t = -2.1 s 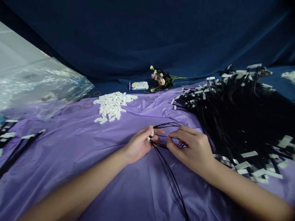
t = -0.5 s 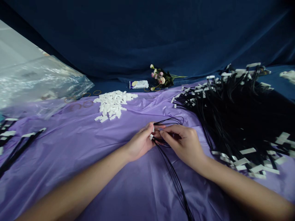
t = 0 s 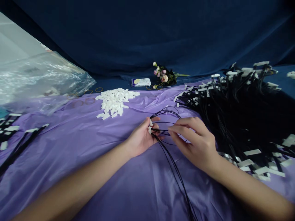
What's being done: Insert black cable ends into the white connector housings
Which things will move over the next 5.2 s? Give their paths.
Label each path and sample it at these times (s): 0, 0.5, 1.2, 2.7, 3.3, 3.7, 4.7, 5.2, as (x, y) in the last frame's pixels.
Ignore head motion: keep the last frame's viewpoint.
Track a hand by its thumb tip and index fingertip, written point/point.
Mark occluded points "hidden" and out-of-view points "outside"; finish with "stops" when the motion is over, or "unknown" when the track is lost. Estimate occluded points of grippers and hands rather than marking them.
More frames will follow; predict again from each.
black cable bundle with white connectors: (164, 133) (164, 130) (163, 132) (166, 134) (167, 136) (167, 136) (166, 144) (165, 144)
left hand: (150, 117)/(159, 119) (149, 118)/(157, 119) (151, 118)/(159, 121) (152, 117)/(162, 121) (153, 118)/(164, 122) (154, 118)/(164, 123) (156, 122)/(166, 128) (157, 123)/(166, 129)
right hand: (173, 134)/(168, 130) (166, 143)/(164, 142) (173, 130)/(168, 130) (178, 133)/(176, 134) (178, 133)/(176, 133) (178, 130)/(176, 130) (178, 135)/(175, 134) (171, 136)/(170, 135)

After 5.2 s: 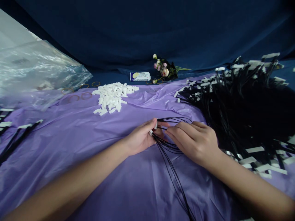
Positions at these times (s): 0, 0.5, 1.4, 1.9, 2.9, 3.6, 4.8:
black cable bundle with white connectors: (165, 141) (166, 136) (166, 127) (166, 127) (167, 130) (166, 132) (164, 136)
left hand: (156, 119)/(166, 126) (153, 115)/(162, 120) (149, 115)/(158, 115) (149, 115)/(158, 116) (152, 114)/(162, 115) (152, 114)/(163, 117) (155, 117)/(165, 122)
right hand: (171, 133)/(170, 132) (175, 130)/(173, 121) (167, 141)/(162, 133) (168, 138)/(168, 139) (182, 122)/(180, 122) (179, 124)/(178, 124) (173, 133)/(168, 128)

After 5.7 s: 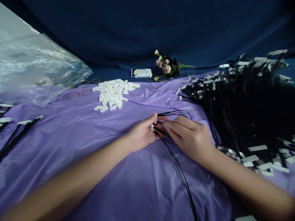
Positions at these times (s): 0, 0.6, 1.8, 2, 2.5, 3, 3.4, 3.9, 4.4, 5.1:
black cable bundle with white connectors: (164, 134) (164, 133) (168, 124) (168, 124) (167, 122) (166, 120) (167, 121) (166, 122) (168, 122) (169, 127)
left hand: (157, 113)/(166, 119) (155, 113)/(165, 118) (150, 111)/(160, 110) (151, 111)/(160, 110) (148, 110)/(157, 109) (149, 109)/(158, 108) (151, 110)/(161, 109) (151, 109)/(160, 109) (152, 110)/(161, 111) (154, 110)/(165, 115)
right hand: (169, 127)/(165, 128) (167, 125)/(165, 124) (171, 138)/(166, 135) (172, 137)/(166, 135) (168, 143)/(163, 140) (166, 140)/(164, 139) (167, 136)/(166, 134) (188, 112)/(181, 111) (234, 95)/(222, 94) (180, 128)/(180, 130)

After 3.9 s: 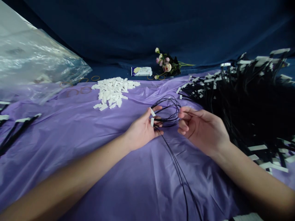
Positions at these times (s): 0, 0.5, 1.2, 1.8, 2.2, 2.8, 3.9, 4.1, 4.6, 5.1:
black cable bundle with white connectors: (166, 121) (168, 121) (169, 126) (169, 128) (167, 129) (166, 129) (164, 126) (168, 127) (166, 128) (169, 128)
left hand: (151, 108)/(160, 108) (151, 108)/(161, 109) (154, 109)/(165, 113) (156, 110)/(167, 116) (157, 111)/(168, 117) (156, 111)/(167, 118) (159, 112)/(162, 118) (162, 114)/(164, 117) (162, 117)/(158, 118) (165, 121)/(161, 119)
right hand: (189, 111)/(181, 110) (236, 94)/(223, 93) (180, 127)/(180, 129) (181, 127)/(180, 127) (176, 125)/(173, 124) (172, 124)/(168, 123) (168, 119)/(163, 117) (171, 119)/(165, 118) (173, 121)/(170, 120) (172, 122)/(171, 119)

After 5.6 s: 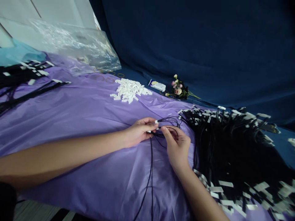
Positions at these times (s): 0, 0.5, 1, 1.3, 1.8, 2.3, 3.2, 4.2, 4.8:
black cable bundle with white connectors: (161, 131) (164, 132) (160, 128) (160, 129) (160, 128) (160, 128) (162, 128) (162, 139) (160, 141)
left hand: (160, 126)/(156, 124) (158, 122)/(154, 122) (153, 117)/(151, 118) (152, 117)/(151, 119) (154, 118)/(152, 118) (152, 117)/(150, 119) (151, 114)/(149, 118) (157, 122)/(155, 124) (157, 124)/(157, 127)
right hand: (163, 128)/(162, 127) (178, 130)/(183, 125) (158, 147)/(156, 145) (153, 146)/(153, 152) (159, 142)/(155, 139) (183, 127)/(178, 129) (196, 136)/(191, 133) (169, 137)/(165, 135) (166, 137)/(163, 134)

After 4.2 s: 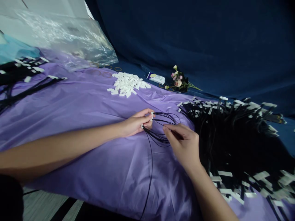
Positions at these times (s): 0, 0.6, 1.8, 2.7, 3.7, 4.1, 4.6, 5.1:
black cable bundle with white connectors: (160, 131) (158, 134) (157, 121) (159, 126) (159, 130) (158, 130) stops
left hand: (154, 115)/(153, 117) (155, 117)/(154, 120) (147, 109)/(146, 111) (150, 111)/(150, 113) (154, 117)/(155, 116) (153, 116)/(152, 118) stops
right hand: (166, 129)/(163, 127) (164, 130)/(160, 127) (152, 143)/(149, 143) (167, 127)/(168, 129) (164, 131)/(163, 131) (164, 132)/(163, 131) (162, 133)/(161, 132) (162, 130)/(161, 128)

